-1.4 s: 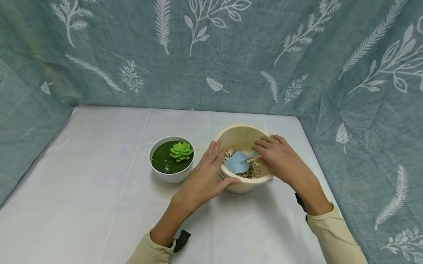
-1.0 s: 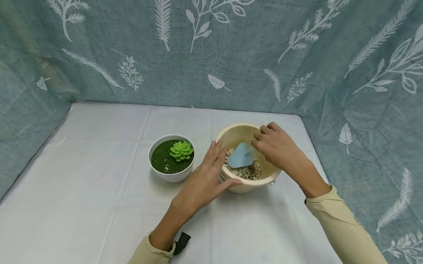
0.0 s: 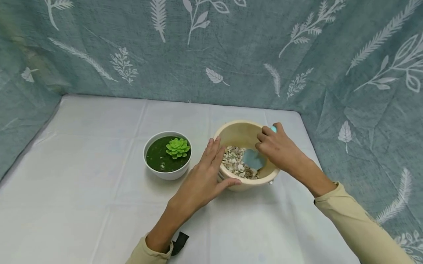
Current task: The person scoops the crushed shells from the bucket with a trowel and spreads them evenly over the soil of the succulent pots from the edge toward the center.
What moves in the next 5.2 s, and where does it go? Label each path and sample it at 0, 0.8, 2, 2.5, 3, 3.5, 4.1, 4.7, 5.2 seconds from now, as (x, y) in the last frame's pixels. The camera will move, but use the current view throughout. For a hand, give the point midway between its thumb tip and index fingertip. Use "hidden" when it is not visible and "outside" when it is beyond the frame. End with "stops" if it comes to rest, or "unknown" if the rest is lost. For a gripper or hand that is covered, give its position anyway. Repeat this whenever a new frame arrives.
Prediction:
light blue plastic trowel: (256, 155) (245, 153) (257, 145) (228, 143) (199, 154) (192, 156) (190, 154) (200, 145) (239, 139)
left hand: (223, 162) (224, 162) (217, 161) (174, 156) (149, 157) (148, 157) (147, 157) (147, 157) (165, 154)
right hand: (250, 149) (245, 147) (266, 139) (237, 136) (203, 145) (201, 148) (200, 147) (211, 136) (248, 136)

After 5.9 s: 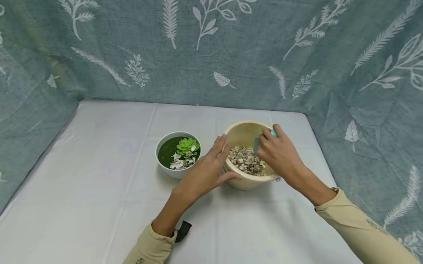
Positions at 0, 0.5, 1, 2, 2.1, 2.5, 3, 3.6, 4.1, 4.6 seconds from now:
light blue plastic trowel: (258, 144) (259, 152) (249, 155) (266, 146) (267, 146) (242, 144) (195, 148) (177, 145) (171, 134) (194, 124)
left hand: (227, 158) (227, 158) (228, 159) (226, 159) (225, 158) (189, 155) (156, 157) stops
right hand: (258, 142) (256, 146) (251, 149) (273, 141) (275, 140) (249, 138) (200, 139) (180, 137) (174, 129) (204, 120)

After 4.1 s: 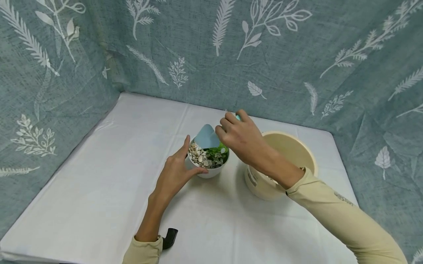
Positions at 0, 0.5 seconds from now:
light blue plastic trowel: (211, 134) (237, 128)
right hand: (215, 130) (247, 125)

